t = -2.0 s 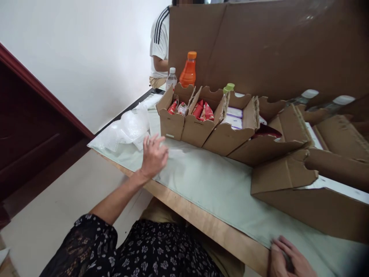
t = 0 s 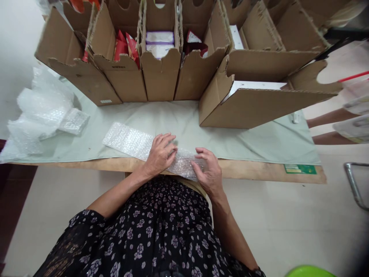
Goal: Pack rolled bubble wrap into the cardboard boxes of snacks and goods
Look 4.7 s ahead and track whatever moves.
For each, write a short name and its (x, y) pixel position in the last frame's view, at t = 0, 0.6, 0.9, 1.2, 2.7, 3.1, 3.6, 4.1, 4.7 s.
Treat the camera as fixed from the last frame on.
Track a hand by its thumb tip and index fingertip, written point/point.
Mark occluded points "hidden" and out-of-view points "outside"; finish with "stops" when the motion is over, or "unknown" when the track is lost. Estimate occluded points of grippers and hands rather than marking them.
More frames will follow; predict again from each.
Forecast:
clear bubble wrap sheet: (150, 149) (178, 124) (164, 134) (163, 142) (166, 148) (165, 150) (163, 149) (161, 150) (164, 148)
left hand: (174, 150)/(178, 151) (119, 119)/(122, 119) (120, 146)/(123, 146) (138, 162)/(137, 160) (147, 149)/(144, 135) (139, 156)/(137, 143) (143, 161)/(145, 150) (149, 175)/(148, 158) (130, 165)/(138, 158)
right hand: (193, 160)/(192, 155) (225, 127)/(222, 124) (215, 145)/(213, 143) (204, 156)/(197, 154) (188, 146)/(190, 134) (213, 155)/(213, 143) (204, 175)/(200, 160) (191, 173)/(187, 167) (198, 156)/(197, 160)

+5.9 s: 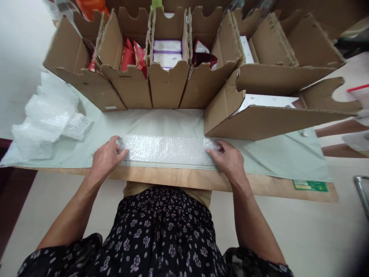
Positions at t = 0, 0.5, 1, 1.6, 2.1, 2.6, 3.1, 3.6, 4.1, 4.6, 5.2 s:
clear bubble wrap sheet: (168, 151) (170, 160) (167, 164) (163, 136) (161, 138) (163, 137) (168, 142) (169, 142) (172, 140) (164, 156) (162, 158)
left hand: (125, 149)/(120, 138) (133, 124)/(138, 112) (170, 128)/(175, 119) (156, 161)/(155, 145) (155, 159)/(160, 155) (156, 168)/(159, 160) (154, 158)/(157, 152) (154, 161)/(157, 156) (157, 148)/(157, 141) (165, 156)/(168, 151) (164, 155)/(163, 148)
right hand: (209, 149)/(214, 144) (198, 184)/(203, 164) (169, 198)/(161, 191) (169, 151)/(177, 136) (171, 164)/(173, 149) (171, 164)/(165, 162) (172, 164)/(171, 155) (171, 162)/(167, 158) (172, 155)/(168, 148) (167, 163)/(165, 160) (171, 160)/(167, 158)

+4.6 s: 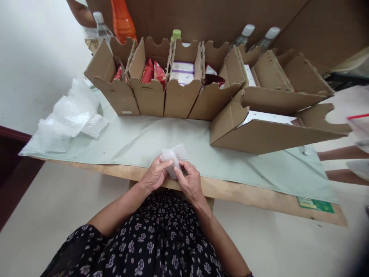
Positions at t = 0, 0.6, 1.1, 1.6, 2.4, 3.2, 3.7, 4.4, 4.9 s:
clear bubble wrap sheet: (172, 159) (171, 161) (180, 160) (194, 166) (345, 180) (274, 105) (261, 103) (251, 112) (249, 113)
left hand: (175, 159)/(176, 155) (174, 158)/(172, 152) (182, 164)/(176, 149) (198, 171)/(195, 156) (244, 131)/(254, 109) (246, 129)/(245, 115) stops
right hand: (175, 167)/(172, 163) (179, 164)/(175, 162) (179, 168)/(178, 161) (195, 171)/(192, 162) (330, 177)/(368, 167) (276, 102)/(286, 100) (255, 104)/(270, 99) (247, 118)/(260, 111) (247, 116)/(246, 113)

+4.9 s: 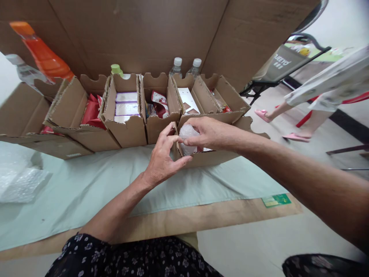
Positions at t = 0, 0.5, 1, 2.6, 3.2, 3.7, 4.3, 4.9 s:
clear bubble wrap sheet: (187, 138) (188, 140) (188, 144) stops
cardboard box with white carton: (213, 146) (213, 146) (213, 146) (215, 143) (216, 142) (199, 161) (116, 147) (110, 153)
left hand: (191, 156)/(183, 142) (190, 155)/(182, 142) (190, 154)/(182, 142) (190, 157)/(179, 131) (191, 159)/(182, 134) (170, 186)/(157, 155) (67, 188)/(51, 151) (63, 213)/(28, 174)
right hand: (188, 142)/(187, 139) (188, 142)/(185, 139) (191, 141)/(189, 141) (217, 135)/(213, 139) (276, 138)/(252, 128) (242, 185)/(227, 160) (160, 172)/(159, 144) (169, 170)/(164, 138)

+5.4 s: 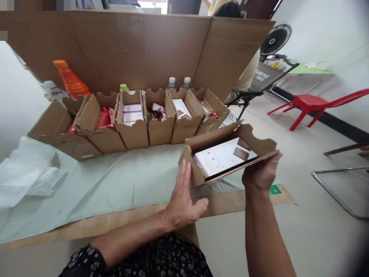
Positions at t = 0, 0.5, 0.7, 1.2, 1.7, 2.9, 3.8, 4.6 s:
cardboard box with white carton: (226, 155) (241, 145) (245, 142) (250, 137) (241, 122) (235, 113) stops
cardboard box with wrapped snacks: (209, 112) (209, 112) (209, 112) (209, 112) (209, 112) (209, 112) (210, 116) (254, 189)
left hand: (203, 200)/(189, 162) (215, 189)/(222, 169) (204, 171)/(204, 152) (227, 172)/(225, 149) (224, 171)/(226, 154) (223, 172)/(229, 167) (214, 185)/(221, 178) (204, 181)/(207, 160)

